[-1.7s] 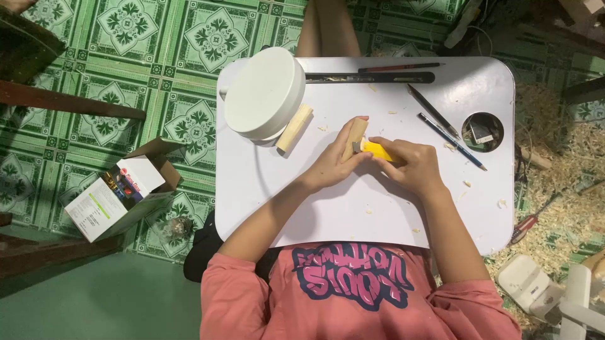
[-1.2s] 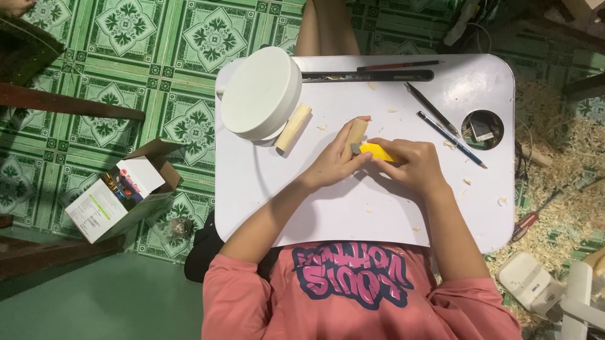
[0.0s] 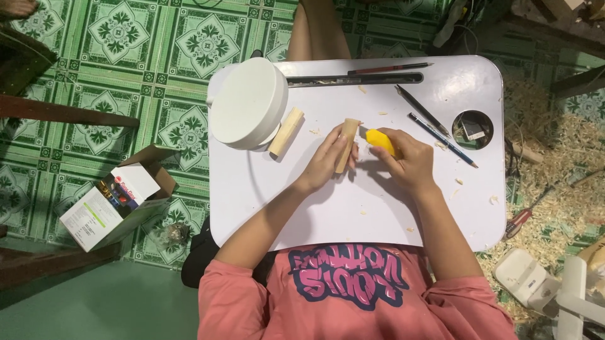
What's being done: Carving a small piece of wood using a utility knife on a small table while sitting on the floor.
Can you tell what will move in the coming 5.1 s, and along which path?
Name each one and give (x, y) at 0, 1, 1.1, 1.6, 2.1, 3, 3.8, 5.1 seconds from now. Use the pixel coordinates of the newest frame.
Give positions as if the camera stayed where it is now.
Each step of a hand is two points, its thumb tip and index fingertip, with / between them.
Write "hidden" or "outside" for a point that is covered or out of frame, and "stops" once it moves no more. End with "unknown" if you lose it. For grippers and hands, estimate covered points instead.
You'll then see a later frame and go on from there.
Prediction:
yellow utility knife: (381, 142) (369, 146) (370, 144) (378, 141) (372, 147) (374, 143) stops
left hand: (342, 136)/(357, 123) (361, 143)/(358, 123) (360, 141)/(357, 123) (341, 135)/(356, 124) (361, 148)/(359, 124) (355, 142)/(355, 119) (364, 141)/(356, 119) (362, 140)/(355, 117)

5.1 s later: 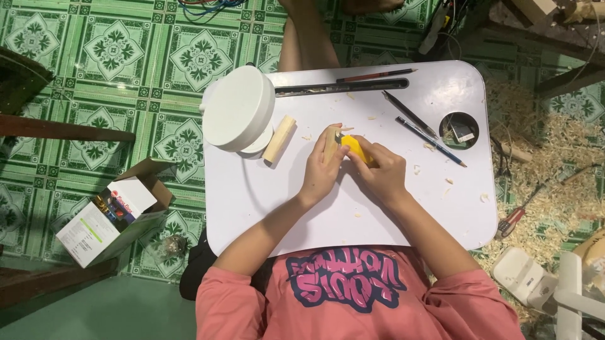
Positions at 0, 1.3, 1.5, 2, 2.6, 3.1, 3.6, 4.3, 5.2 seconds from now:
pale wooden stick: (330, 145) (332, 149) (330, 148) (340, 140) (346, 145) (341, 140) (343, 138) (342, 130) (345, 133)
yellow utility knife: (355, 148) (357, 149) (361, 147) (378, 142) (386, 137) (360, 161) (363, 157) (371, 155) (368, 158)
left hand: (347, 145)/(339, 124) (351, 150)/(345, 130) (347, 146)/(341, 130) (332, 139)/(329, 125) (347, 160)/(350, 139) (348, 166)/(339, 128) (347, 161)/(342, 132) (343, 153)/(346, 131) (347, 161)/(342, 126)
right hand: (349, 153)/(355, 135) (352, 153)/(357, 137) (350, 149)/(359, 133) (368, 143)/(374, 131) (378, 142)/(382, 125) (356, 165)/(357, 152) (360, 161)/(361, 147) (365, 160)/(367, 146) (363, 165)/(364, 148)

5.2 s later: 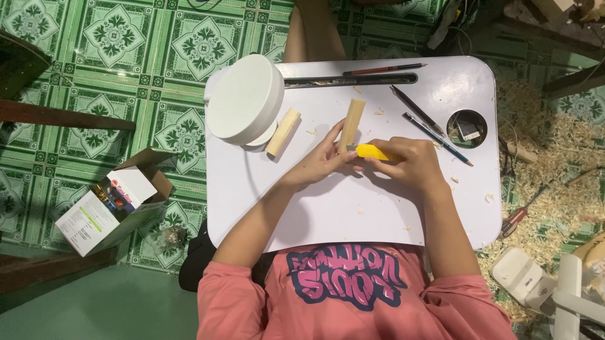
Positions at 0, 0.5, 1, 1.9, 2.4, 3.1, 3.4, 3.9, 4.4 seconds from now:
pale wooden stick: (351, 126) (354, 122) (354, 121) (353, 120) (353, 120) (346, 114) stops
yellow utility knife: (373, 152) (373, 149) (371, 148) (370, 145) (370, 144) (364, 143) stops
left hand: (352, 154)/(348, 118) (340, 133)/(352, 117) (338, 132)/(350, 117) (337, 132)/(350, 116) (337, 131)/(350, 115) (330, 126)/(342, 111) stops
right hand: (368, 159)/(369, 142) (369, 153)/(369, 139) (368, 152)/(370, 138) (365, 148)/(368, 135) (365, 147)/(369, 134) (357, 145)/(364, 132) stops

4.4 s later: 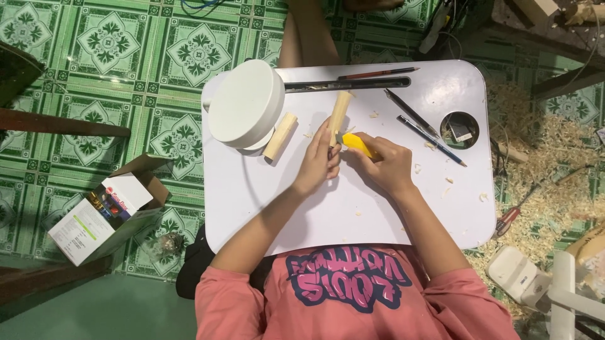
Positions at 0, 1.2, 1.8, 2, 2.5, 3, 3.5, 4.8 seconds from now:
pale wooden stick: (337, 118) (335, 120) (339, 122) (340, 123) (339, 119) (338, 121) (332, 139) (332, 137)
yellow utility knife: (357, 144) (356, 144) (356, 145) (356, 145) (361, 144) (359, 144) (356, 156) (353, 157)
left hand: (326, 129)/(332, 118) (324, 131)/(332, 119) (323, 132)/(334, 122) (323, 131)/(335, 123) (329, 132)/(336, 119) (325, 131)/(335, 119) (321, 130)/(343, 129) (319, 138)/(336, 124)
right hand: (351, 147)/(357, 133) (351, 147)/(355, 132) (352, 148)/(356, 133) (353, 148)/(356, 134) (353, 145)/(359, 133) (352, 146)/(357, 134) (349, 159)/(351, 147) (348, 161)/(349, 148)

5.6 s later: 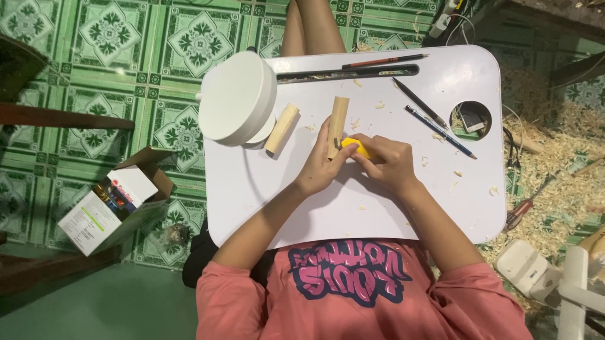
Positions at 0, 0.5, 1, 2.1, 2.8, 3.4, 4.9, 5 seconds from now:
pale wooden stick: (337, 127) (338, 132) (342, 134) (341, 133) (340, 129) (350, 143) (352, 137) (359, 146)
yellow utility knife: (357, 147) (359, 152) (357, 154) (358, 153) (360, 151) (372, 163) (380, 132) (381, 132)
left hand: (352, 145)/(338, 110) (356, 158)/(349, 127) (358, 155)/(350, 117) (354, 153)/(347, 117) (351, 149)/(348, 114) (355, 170)/(361, 126) (348, 149)/(353, 117) (355, 157)/(357, 129)
right hand: (351, 153)/(353, 137) (356, 154)/(357, 142) (356, 161)/(353, 143) (356, 160)/(355, 141) (354, 159)/(353, 143) (381, 161)/(369, 176) (356, 146)/(357, 153) (362, 150)/(363, 157)

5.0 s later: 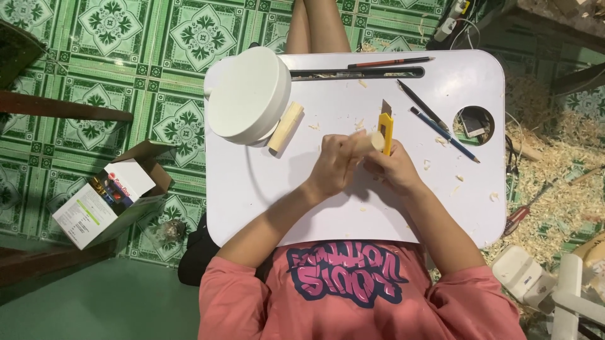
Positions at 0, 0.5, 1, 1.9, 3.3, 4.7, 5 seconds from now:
pale wooden stick: (364, 146) (346, 124) (339, 127) (351, 131) (341, 128) (342, 135) (342, 134)
yellow utility knife: (386, 133) (410, 127) (379, 138) (370, 138) (361, 149) stops
left hand: (360, 157)/(363, 130) (337, 140)/(345, 115) (335, 129)/(346, 118) (349, 138)/(351, 115) (327, 126)/(340, 105) (355, 161)/(350, 136) (357, 157)/(348, 135)
right hand: (367, 151)/(367, 157) (382, 130)/(388, 124) (369, 147)/(369, 139) (364, 144)/(369, 124) (359, 153)/(362, 141) stops

